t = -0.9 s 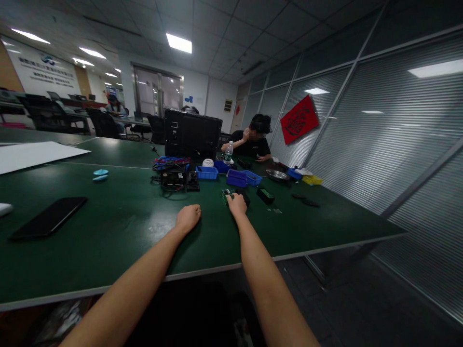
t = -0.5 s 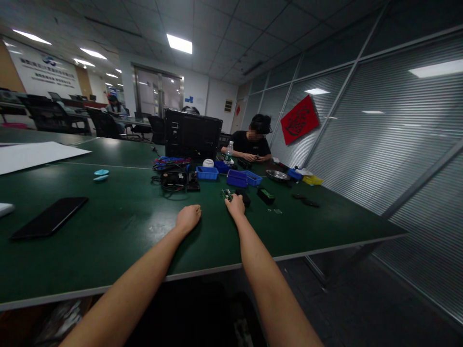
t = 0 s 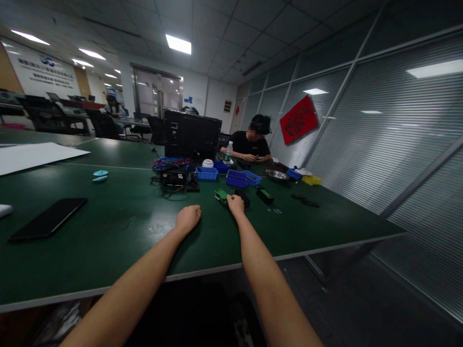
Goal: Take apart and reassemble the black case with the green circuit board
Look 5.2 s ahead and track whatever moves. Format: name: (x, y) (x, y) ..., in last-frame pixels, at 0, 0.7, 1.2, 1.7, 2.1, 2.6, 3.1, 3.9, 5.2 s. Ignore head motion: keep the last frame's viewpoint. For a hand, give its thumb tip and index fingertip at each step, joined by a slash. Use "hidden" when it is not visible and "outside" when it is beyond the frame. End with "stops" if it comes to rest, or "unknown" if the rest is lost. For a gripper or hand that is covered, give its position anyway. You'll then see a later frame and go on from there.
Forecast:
black plastic case: (244, 198) (239, 195) (221, 190) (214, 205) (215, 205) (210, 207) (210, 207) (211, 210) (235, 198)
green circuit board: (221, 196) (222, 197) (222, 197) (222, 197) (222, 197) (221, 196) (220, 189) (211, 201) (237, 193)
left hand: (200, 212)/(198, 217) (200, 212)/(198, 217) (199, 209)/(197, 212) (206, 214)/(202, 196) (208, 210)/(203, 195) (203, 212)/(201, 199) stops
right hand: (228, 196)/(228, 199) (239, 199)/(242, 194) (230, 191)/(227, 190) (225, 195)/(228, 193) (224, 196)/(225, 194) (221, 197)/(225, 193) (224, 194)/(226, 189) (217, 204)/(216, 197) (240, 196)/(242, 198)

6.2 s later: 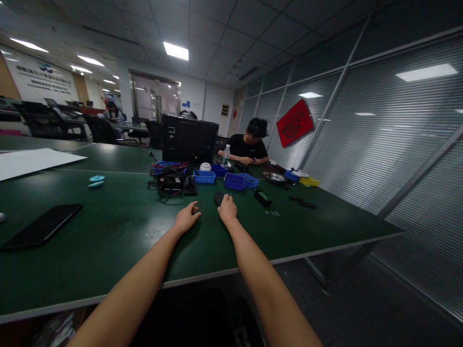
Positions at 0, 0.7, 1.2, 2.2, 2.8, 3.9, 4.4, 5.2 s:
black plastic case: (219, 199) (208, 203) (195, 204) (97, 201) (148, 204) (218, 199) (229, 191) (232, 198)
left hand: (199, 214)/(198, 203) (200, 209)/(194, 200) (200, 210)/(198, 202) (105, 207)/(89, 196) (152, 211)/(138, 192) (188, 210)/(185, 198) (194, 211)/(193, 205) (194, 210)/(193, 208)
right hand: (220, 207)/(224, 198) (212, 204)/(211, 198) (205, 205)/(202, 205) (210, 208)/(206, 204) (209, 209)/(206, 205) (216, 205)/(223, 202) (225, 196)/(232, 193) (230, 203)/(239, 198)

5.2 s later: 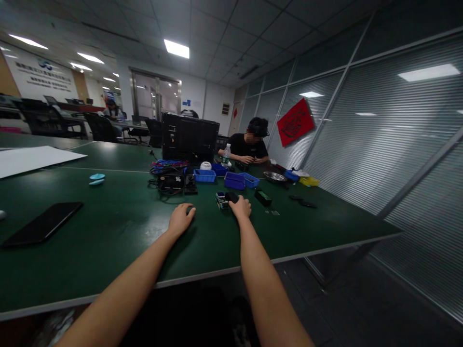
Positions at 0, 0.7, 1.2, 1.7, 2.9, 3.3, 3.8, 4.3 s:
black plastic case: (232, 198) (206, 209) (207, 211) (206, 213) (203, 208) (202, 208) (203, 209) (232, 200)
green circuit board: (221, 200) (221, 200) (224, 198) (227, 199) (203, 195) (203, 201) (203, 205) (235, 196)
left hand: (194, 209)/(193, 206) (194, 209)/(190, 198) (198, 214)/(200, 207) (195, 212)/(197, 210) (191, 212)/(187, 197) stops
right hand: (231, 202)/(239, 197) (216, 196)/(217, 196) (227, 200)/(230, 199) (230, 199)/(232, 199) (211, 201)/(210, 193) (210, 204)/(209, 197) (209, 208)/(211, 195) (234, 200)/(242, 198)

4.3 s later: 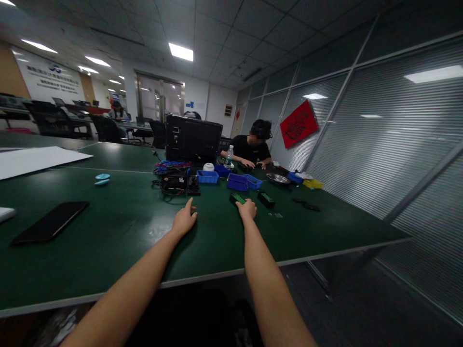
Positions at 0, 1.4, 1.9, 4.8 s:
black plastic case: (236, 201) (223, 199) (216, 201) (124, 201)
left hand: (196, 214)/(192, 199) (196, 214)/(193, 199) (196, 213)/(193, 199) (126, 209)/(124, 193)
right hand: (237, 201)/(246, 200) (221, 202)/(229, 198) (213, 207)/(222, 203) unknown

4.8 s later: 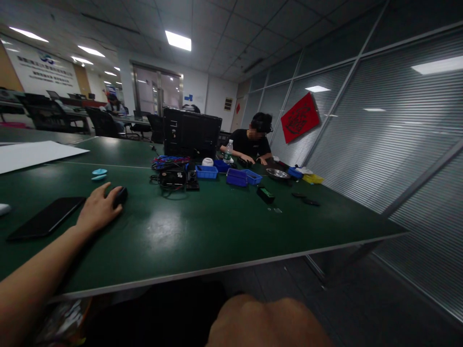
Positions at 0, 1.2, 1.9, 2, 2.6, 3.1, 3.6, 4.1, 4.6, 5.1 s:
black plastic case: (120, 197) (198, 196) (222, 191) (224, 191) (225, 191) (227, 188) (211, 193) (210, 201) stops
left hand: (122, 205)/(120, 188) (204, 208)/(200, 192) (193, 209)/(189, 192) (194, 209)/(190, 193) (195, 208)/(192, 194) (196, 208)/(195, 194) (196, 208)/(195, 194) (199, 207)/(200, 198) (201, 209)/(205, 199) (200, 210)/(205, 200)

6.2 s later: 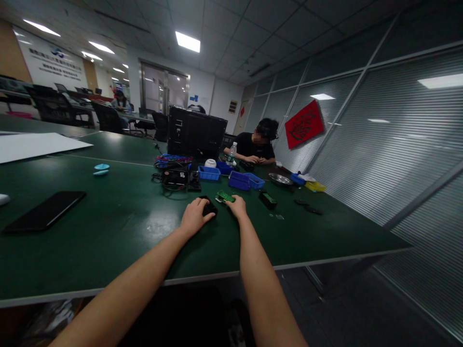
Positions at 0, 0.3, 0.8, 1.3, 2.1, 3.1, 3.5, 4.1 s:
black plastic case: (208, 206) (208, 207) (213, 211) (210, 208) (209, 207) (209, 208) (241, 199) (234, 197)
green circuit board: (224, 198) (225, 198) (217, 188) (211, 200) (209, 202) (210, 204) (243, 196) (234, 194)
left hand: (212, 214)/(209, 204) (209, 212)/(205, 198) (210, 216)/(202, 192) (206, 212)/(194, 189) (204, 211)/(196, 189) stops
right hand: (228, 202)/(232, 197) (228, 202)/(232, 198) (224, 195)/(224, 187) (218, 204)/(217, 196) (216, 208)/(216, 197) (214, 210)/(215, 199) (240, 199)/(250, 198) (234, 203)/(240, 195)

